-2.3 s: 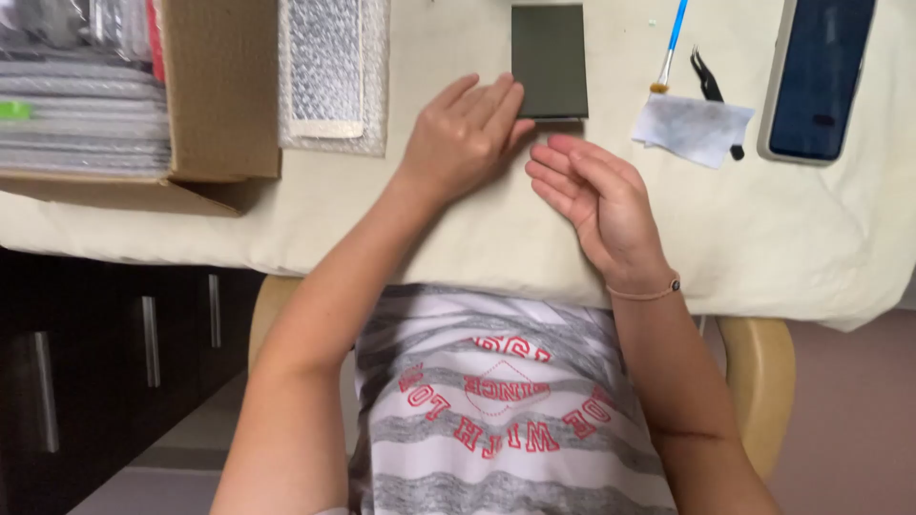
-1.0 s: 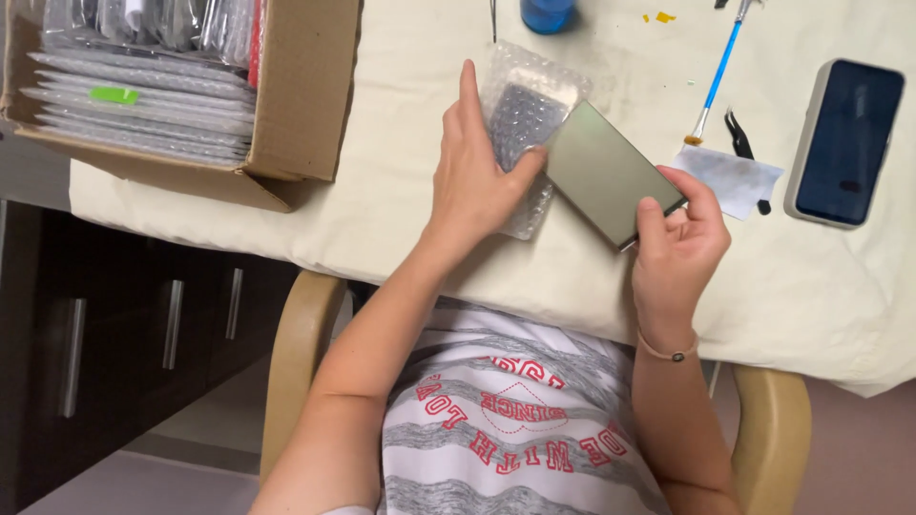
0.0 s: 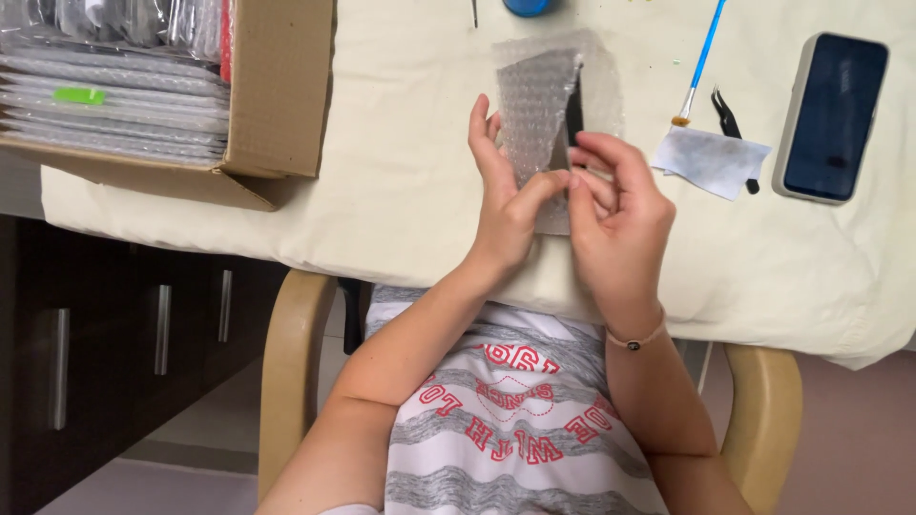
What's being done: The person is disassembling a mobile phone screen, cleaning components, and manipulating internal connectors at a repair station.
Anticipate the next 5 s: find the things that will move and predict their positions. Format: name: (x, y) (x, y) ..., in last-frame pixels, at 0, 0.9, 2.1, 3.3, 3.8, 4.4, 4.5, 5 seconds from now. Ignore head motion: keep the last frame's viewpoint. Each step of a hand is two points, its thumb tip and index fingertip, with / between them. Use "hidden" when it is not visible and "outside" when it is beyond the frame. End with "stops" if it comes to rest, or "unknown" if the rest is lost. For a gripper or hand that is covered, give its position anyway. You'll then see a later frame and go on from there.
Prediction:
phone screen with gray-green glass: (551, 129) (852, 179) hidden hidden hidden outside stops
clear bubble-wrap pouch: (555, 126) (868, 160) hidden hidden hidden outside stops
black phone screen with flex cables: hidden hidden hidden hidden (110, 79) (573, 73) (569, 84) (534, 89)
clear bubble-wrap pouch: hidden hidden hidden (163, 146) (116, 70) (599, 74) (594, 84) (549, 78)
left hand: (561, 176)/(486, 102) (646, 174)/(656, 98) (386, 102)/(406, 73) (178, 179)/(182, 156) (91, 94)/outside (532, 64)/(534, 26) (533, 69)/(534, 36) (504, 76)/(503, 45)
right hand: (577, 175)/(583, 139) (879, 237)/outside unknown

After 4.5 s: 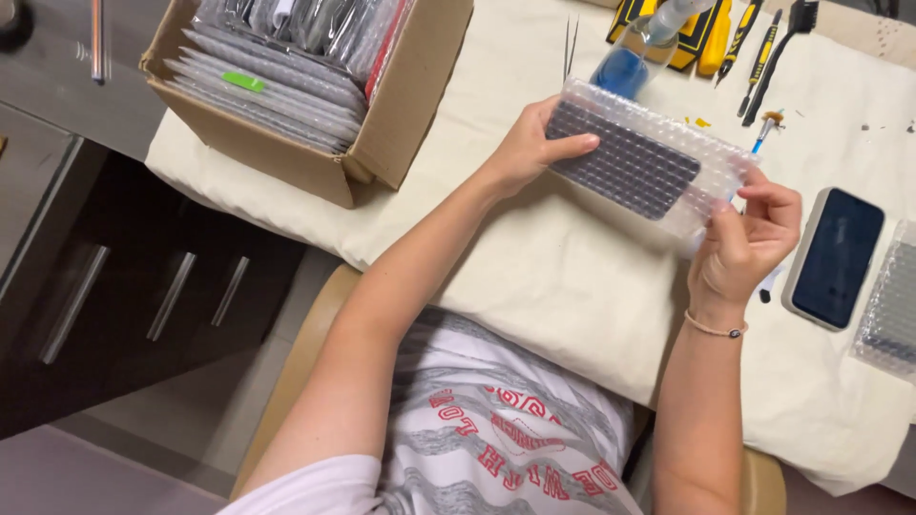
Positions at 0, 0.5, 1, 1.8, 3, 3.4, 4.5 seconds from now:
black phone screen with flex cables: (623, 157) (591, 151) (607, 157) (645, 174) (716, 155) (691, 169) (629, 190)
clear bubble-wrap pouch: (648, 163) (610, 149) (622, 155) (625, 168) (523, 125) stops
black curved tweezers: (753, 246) (753, 246) (753, 246) (753, 246) hidden hidden (751, 224)
left hand: (598, 139)/(602, 112) (572, 138)/(574, 113) (584, 135)/(585, 115) (574, 163)/(636, 127) (639, 199)/(641, 209) (617, 187)/(617, 171) (552, 171)/(525, 92)
right hand: (719, 200)/(743, 195) (657, 182)/(671, 166) (647, 185)/(650, 177) (686, 177)/(679, 172) (734, 167)/(729, 164) (707, 177)/(698, 172) (741, 216)/(757, 214)

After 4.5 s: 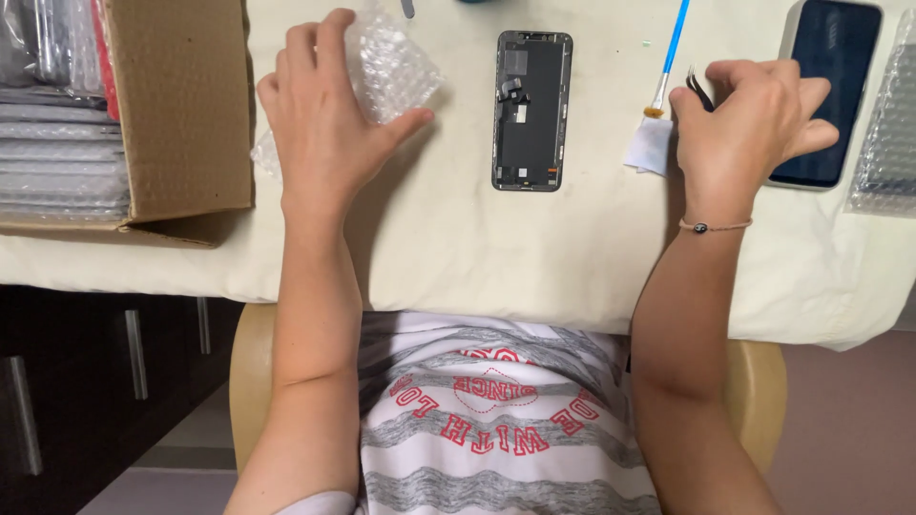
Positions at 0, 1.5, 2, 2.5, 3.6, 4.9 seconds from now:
black phone screen with flex cables: (531, 110) (525, 86) (514, 89) stops
clear bubble-wrap pouch: (365, 83) (296, 116) stops
black curved tweezers: (700, 93) (641, 52) (555, 113) (545, 108) (549, 119) (549, 118)
thin straight metal tweezers: (408, 7) hidden hidden hidden (473, 92) (476, 103)
left hand: (433, 115)/(351, 23) (485, 108)/(484, 42) unknown
right hand: (685, 90)/(703, 83) (642, 62)/(648, 42) (562, 108)/(545, 104) (547, 104)/(536, 104) (550, 120)/(540, 114) (546, 120)/(535, 114)

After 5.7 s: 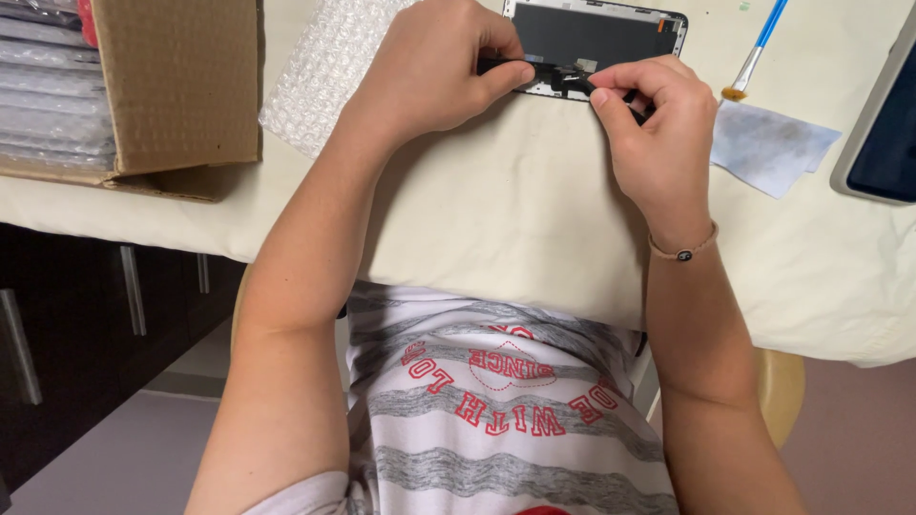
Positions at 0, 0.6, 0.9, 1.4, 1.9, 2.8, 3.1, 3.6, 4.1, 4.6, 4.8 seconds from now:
black curved tweezers: (618, 92) (624, 92) (633, 89) (630, 59) (631, 83) (636, 81) stops
thin straight metal tweezers: (527, 63) (554, 59) (553, 60) hidden hidden hidden hidden hidden hidden hidden hidden
left hand: (526, 69)/(510, 81) (540, 56)/(511, 70) (535, 55)/(498, 70) (530, 62)/(467, 74) (542, 82)/(466, 44) (547, 83)/(471, 46) (546, 88)/(462, 62) stops
right hand: (602, 91)/(592, 86) (607, 90)/(597, 82) (617, 83)/(607, 73) (606, 41)/(589, 44) (611, 61)/(595, 61) (619, 58)/(606, 62) stops

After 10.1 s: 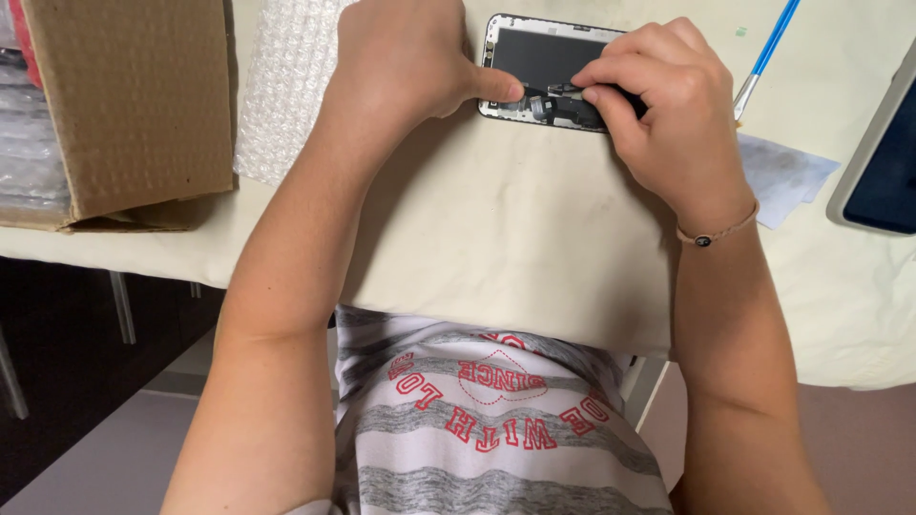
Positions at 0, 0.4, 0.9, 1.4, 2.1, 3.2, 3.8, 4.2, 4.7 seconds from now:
black curved tweezers: (617, 96) (621, 90) (621, 90) (626, 86) (624, 88) (626, 89) (628, 87) (626, 87) (635, 86)
left hand: (522, 91)/(432, 75) (524, 90)/(435, 68) (523, 90)/(437, 75) (522, 90)/(434, 78) (525, 88)/(443, 57) (527, 86)/(430, 92) (525, 89)/(437, 95) (524, 88)/(435, 78) (524, 88)/(435, 71)

